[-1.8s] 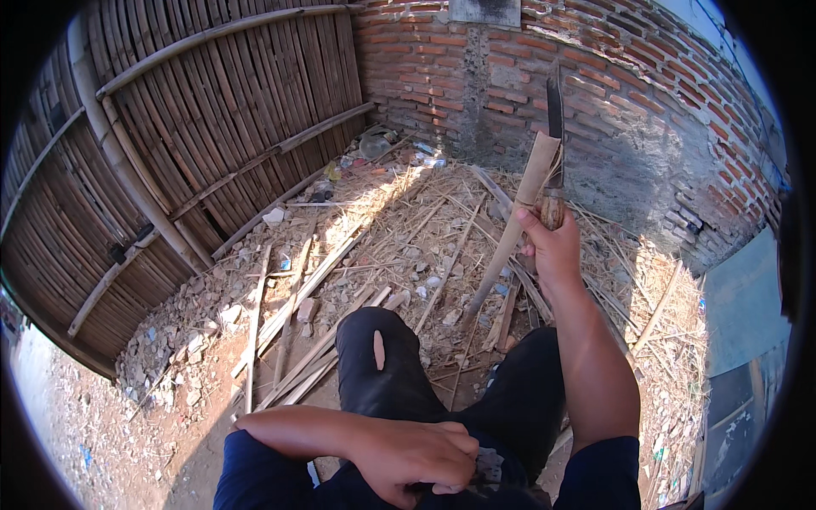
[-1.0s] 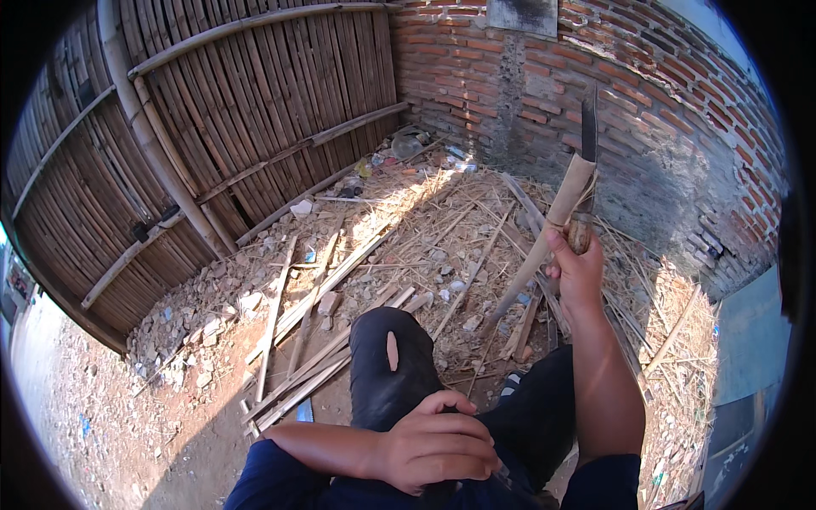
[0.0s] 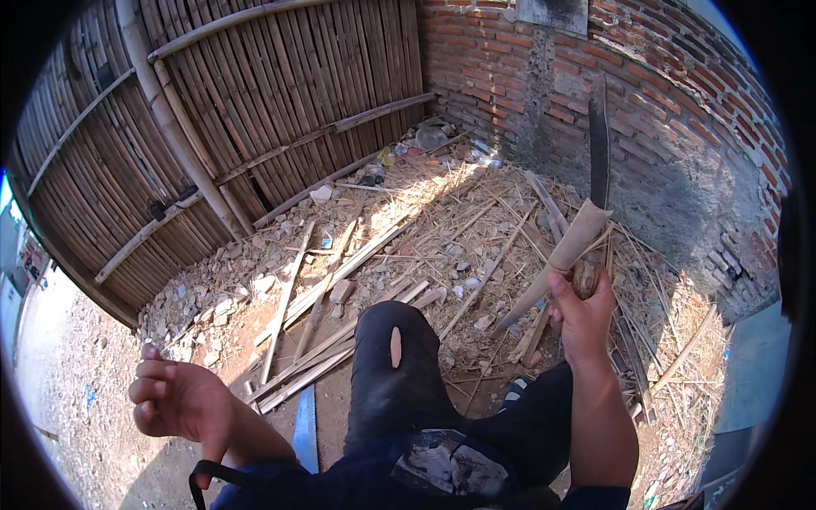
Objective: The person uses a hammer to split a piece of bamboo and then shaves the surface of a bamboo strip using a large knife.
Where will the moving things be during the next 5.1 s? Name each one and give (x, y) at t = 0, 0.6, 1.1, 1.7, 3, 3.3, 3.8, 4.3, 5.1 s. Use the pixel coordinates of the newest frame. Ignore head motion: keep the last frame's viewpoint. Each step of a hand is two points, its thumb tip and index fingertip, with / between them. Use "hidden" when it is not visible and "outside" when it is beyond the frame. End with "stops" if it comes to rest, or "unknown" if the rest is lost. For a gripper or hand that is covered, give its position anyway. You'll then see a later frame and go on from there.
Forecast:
machete with wooden handle: (599, 185) (571, 187) (562, 187) (616, 226) (572, 260) (578, 261) (588, 224) (550, 292) (483, 273)
long bamboo strip: (556, 266) (544, 272) (545, 281) (542, 252) (538, 254) (543, 254) (534, 254) (528, 259) (464, 267)
left hand: (213, 492)/(177, 412) (540, 226)/(542, 168) (557, 238)/(563, 213) (547, 184)/(540, 164) (545, 184)/(538, 166) (543, 185)/(538, 166) (536, 187)/(531, 169) (523, 186)/(518, 167) (378, 238)/(370, 194)
right hand: (557, 278)/(573, 265) (540, 285)/(556, 269) (549, 287)/(559, 272) (606, 331)/(598, 326) (578, 325)/(583, 330) (585, 314)/(582, 331) (578, 311)/(581, 312) (552, 333)/(563, 340) (509, 354)/(528, 348)

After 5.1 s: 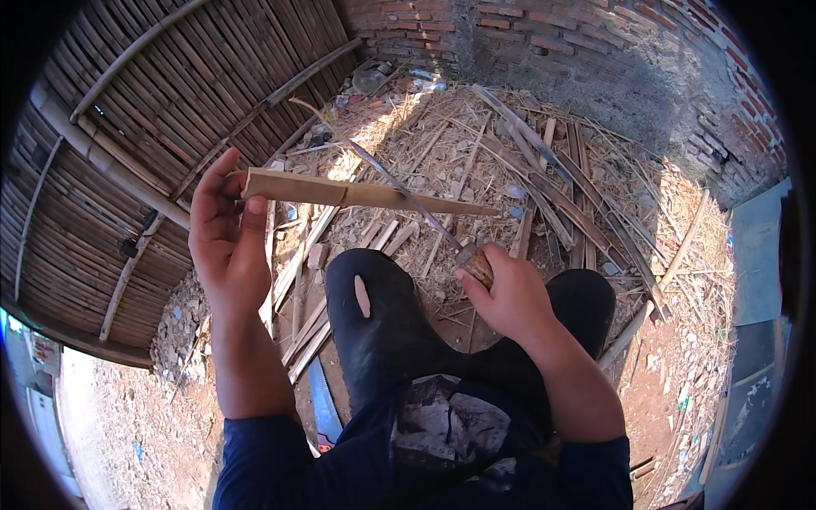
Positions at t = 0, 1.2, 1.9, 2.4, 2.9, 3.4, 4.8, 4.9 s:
machete with wooden handle: (408, 195) (374, 268) (384, 236) (401, 213) (386, 274) (409, 209) (414, 212) (396, 247)
long bamboo strip: (363, 195) (397, 173) (408, 181) (413, 192) (416, 183) (409, 191) (399, 205) (405, 205)
left hand: (257, 198)/(236, 159) (361, 309)/(373, 328) (348, 340)/(355, 356) (363, 359)/(368, 365) (360, 344)/(359, 360) (339, 349)/(335, 363) (298, 362)/(290, 367) (300, 361)/(291, 365)
right hand: (464, 276)/(486, 265) (452, 280)/(444, 253) (461, 250)/(461, 227) (479, 247)/(480, 217) (461, 278)/(455, 252) (472, 249)/(478, 227) (471, 246)/(479, 227) (459, 262)/(463, 242)

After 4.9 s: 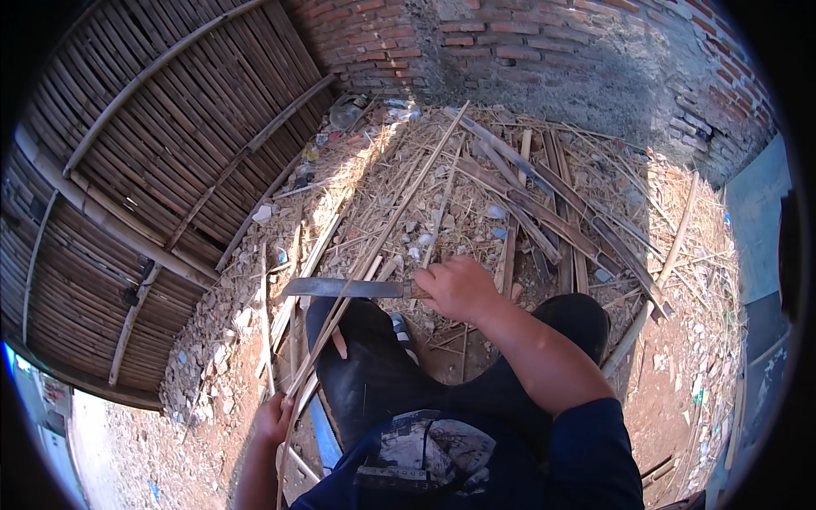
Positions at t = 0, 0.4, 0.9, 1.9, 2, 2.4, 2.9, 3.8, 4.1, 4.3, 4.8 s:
machete with wooden handle: (363, 289) (407, 221) (368, 279) (496, 158) (495, 160) (382, 238) (379, 259) (427, 164) (395, 193) (386, 209) (385, 213)
long bamboo strip: (380, 242) (374, 250) (374, 254) (359, 260) (361, 258) (364, 258) (374, 258) (379, 263) (403, 285) (399, 289) (392, 282)
left hand: (291, 400)/(285, 404) (284, 402)/(278, 407) (280, 406)/(274, 406) (275, 416)/(268, 417) (277, 414)/(270, 415) (282, 411)/(274, 414) (283, 412)/(276, 411) (279, 415)/(269, 411) (281, 418)/(269, 412) (281, 418)/(269, 411) (285, 416)/(274, 416)
right hand: (428, 298)/(429, 278) (461, 255)/(468, 237) (432, 287)/(434, 270) (504, 212)/(518, 207) (500, 214)/(513, 210) (445, 268)/(455, 254) (446, 276)/(446, 258) (451, 231)/(460, 215) (449, 240)/(452, 220) (454, 249)/(455, 226) (454, 250)/(455, 227)

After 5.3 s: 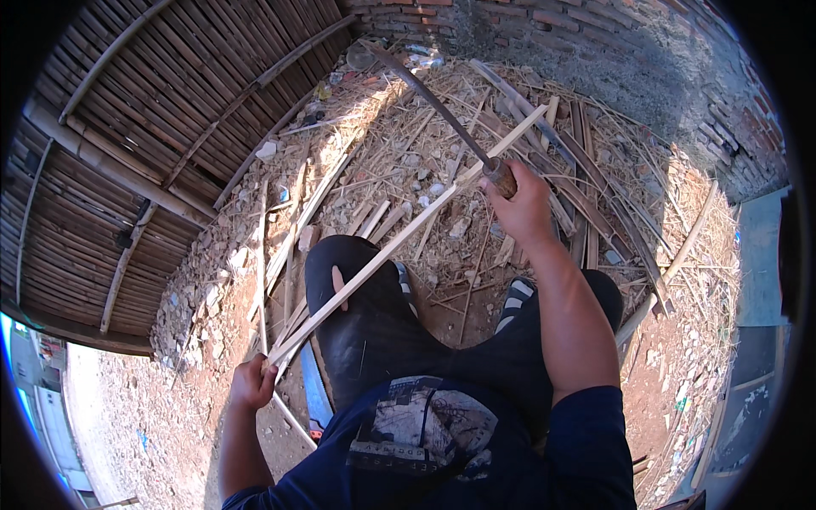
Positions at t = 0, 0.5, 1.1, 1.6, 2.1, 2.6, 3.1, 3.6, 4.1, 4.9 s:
machete with wooden handle: (442, 110) (474, 103) (484, 115) (458, 132) (450, 145) (454, 126) (435, 212) (437, 225) (441, 148) (444, 147)
long bamboo strip: (405, 233) (381, 223) (346, 228) (339, 193) (334, 191) (341, 142) (339, 136) (353, 147) (351, 138) (348, 141)
left hand: (275, 368)/(265, 363) (256, 342)/(237, 347) (247, 267)/(227, 240) (242, 180)/(242, 131) (176, 134)/(180, 136) (227, 61)/(240, 67) (237, 56)/(244, 60) (239, 53)/(249, 56) (240, 55)/(252, 57) (235, 63)/(247, 67)
right hand: (486, 185)/(497, 169) (496, 178)/(513, 152) (499, 180)/(516, 154) (488, 194)/(504, 168) (473, 208)/(491, 200) (454, 181)/(471, 186) (443, 253)/(454, 248) (444, 252)/(454, 246) (439, 209)/(447, 205) (440, 209)/(448, 207)

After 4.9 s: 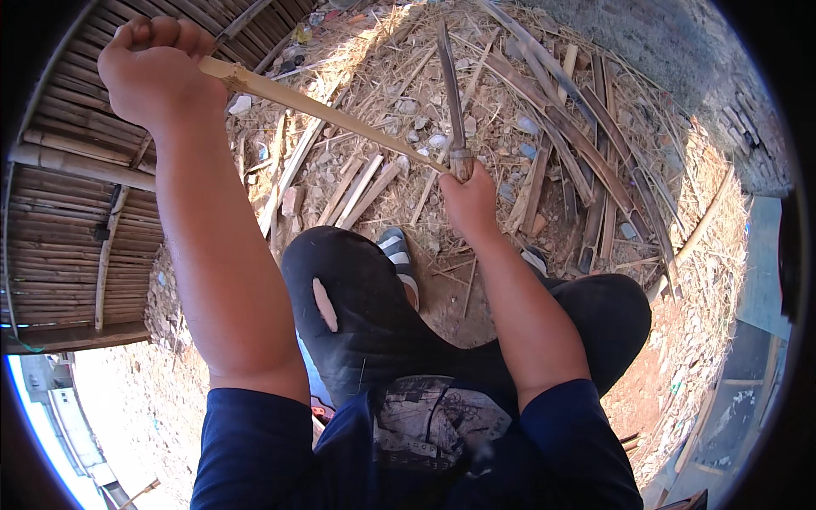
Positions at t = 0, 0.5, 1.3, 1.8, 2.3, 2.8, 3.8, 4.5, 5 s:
machete with wooden handle: (453, 99) (435, 183) (429, 183) (447, 92) (434, 181) (437, 131) (428, 184) (440, 188) (385, 124)
long bamboo strip: (319, 110) (319, 116) (311, 120) (312, 114) (300, 116) (311, 112) (316, 113) (325, 117) (316, 121)
left hand: (135, 34)/(150, 34) (130, 46)/(142, 46) (129, 54)/(142, 51) (129, 49)/(142, 47) (124, 64)/(137, 60) (129, 54)/(140, 50) (133, 58)/(135, 49) (134, 63)/(145, 52) (130, 72)/(142, 59)
right hand: (447, 178)/(457, 174) (445, 233)/(455, 225) (445, 236)/(454, 227) (440, 175)/(452, 168) (441, 234)/(447, 227) (440, 204)/(450, 196) (427, 237)/(440, 231) (437, 241)/(448, 233) (400, 206)/(412, 192)

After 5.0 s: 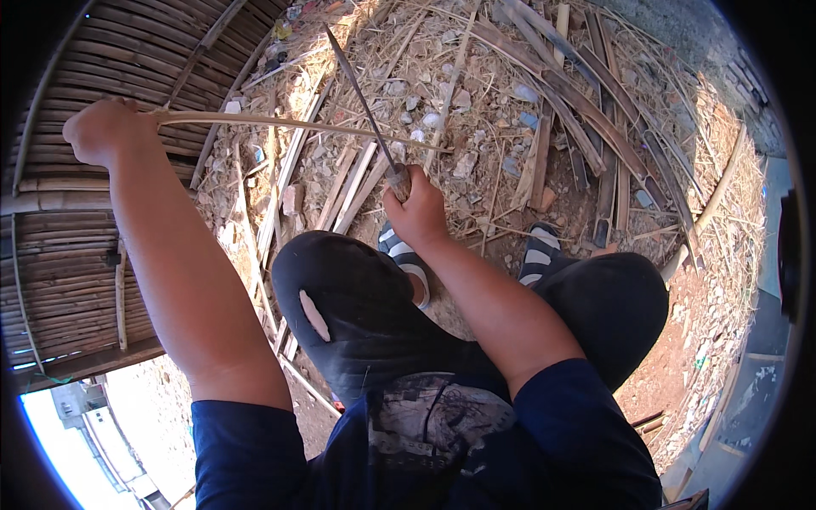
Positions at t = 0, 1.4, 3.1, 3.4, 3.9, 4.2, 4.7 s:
machete with wooden handle: (367, 112) (367, 128) (361, 138) (419, 142) (439, 108) (434, 148) (397, 111)
long bamboo strip: (291, 122) (290, 127) (288, 125) (289, 117) (332, 103) (321, 104) (315, 104)
left hand: (96, 118)/(105, 102) (87, 137)/(92, 119) (89, 126)/(91, 120) (43, 146)/(50, 150) unknown
right hand: (393, 197)/(406, 180) (391, 202)/(403, 188) (390, 209)/(402, 194) (428, 211)/(440, 200) (433, 189)/(444, 178) (436, 205)/(450, 197) (411, 190)/(426, 180)

